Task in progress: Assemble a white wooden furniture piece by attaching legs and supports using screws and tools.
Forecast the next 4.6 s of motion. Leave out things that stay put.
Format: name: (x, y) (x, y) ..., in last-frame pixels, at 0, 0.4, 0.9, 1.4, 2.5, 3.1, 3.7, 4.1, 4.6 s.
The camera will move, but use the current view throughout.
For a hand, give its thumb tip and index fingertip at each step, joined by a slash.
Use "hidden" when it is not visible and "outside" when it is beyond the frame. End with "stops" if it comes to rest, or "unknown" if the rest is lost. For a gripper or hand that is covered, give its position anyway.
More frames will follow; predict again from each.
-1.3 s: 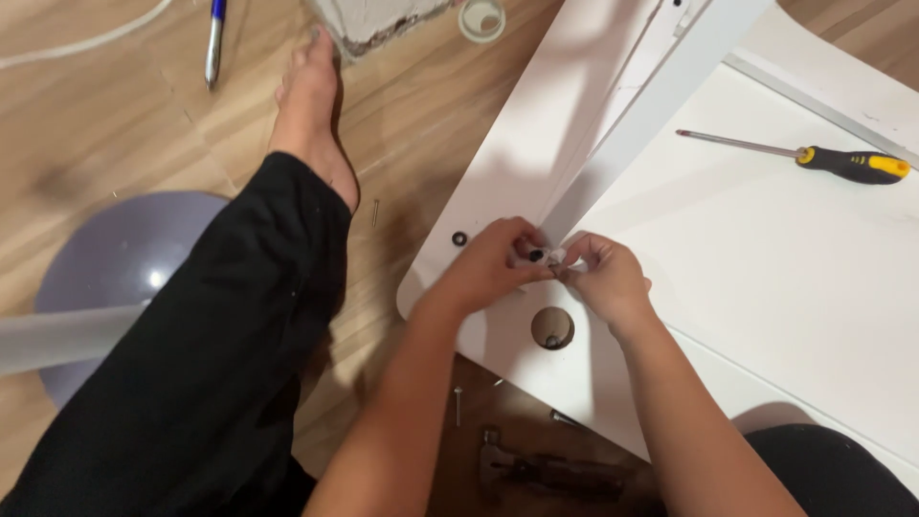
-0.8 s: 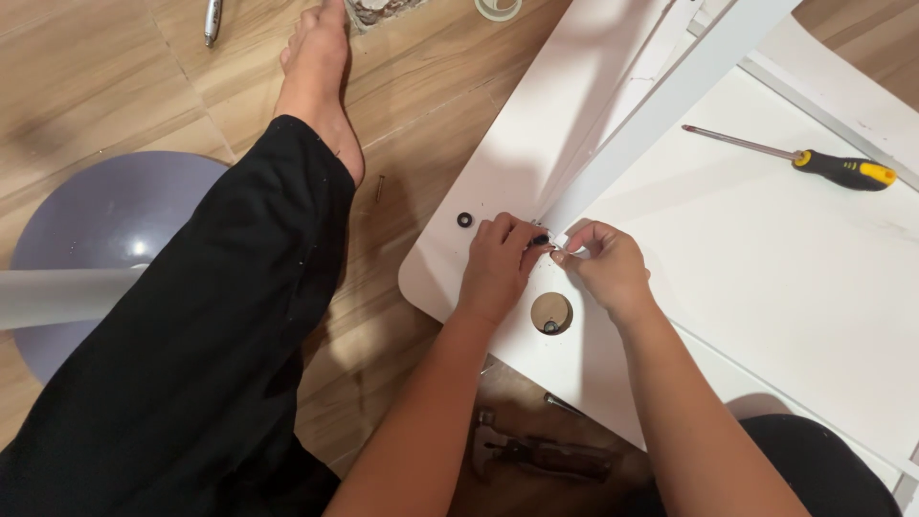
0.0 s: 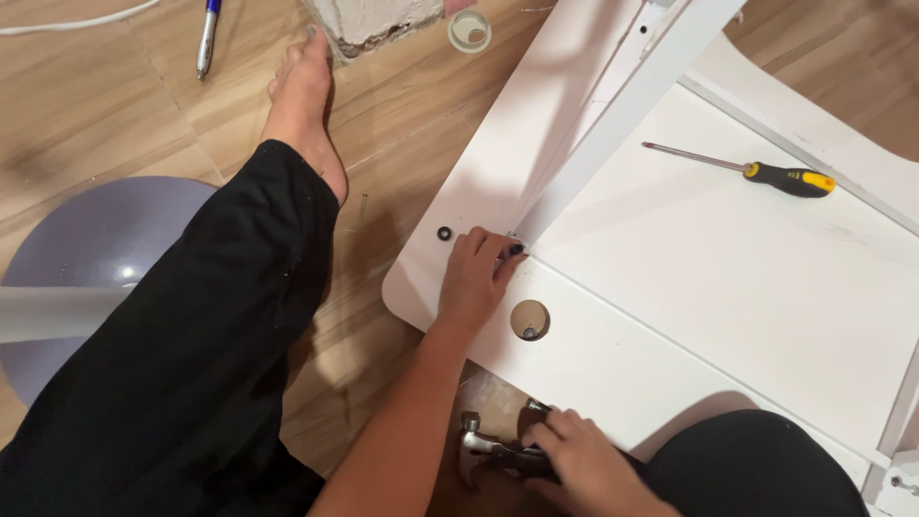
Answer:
thick dark metal bolt: (540, 406) (540, 406) (561, 403) (560, 411) stops
long silver screw: (448, 393) (448, 393) (448, 393) hidden (529, 245) (522, 244) stops
left hand: (522, 258)/(514, 245) (528, 264)/(510, 237) (517, 262)/(504, 232) (493, 250)/(486, 237) (532, 260)/(521, 245) (532, 261)/(523, 246) stops
right hand: (533, 488)/(527, 442) (550, 453)/(530, 427) (572, 416)/(562, 397) (446, 392)/(458, 369) (557, 240)/(558, 225) (549, 239)/(550, 225) (536, 247)/(557, 249) (543, 256)/(555, 244) (549, 253)/(559, 249)

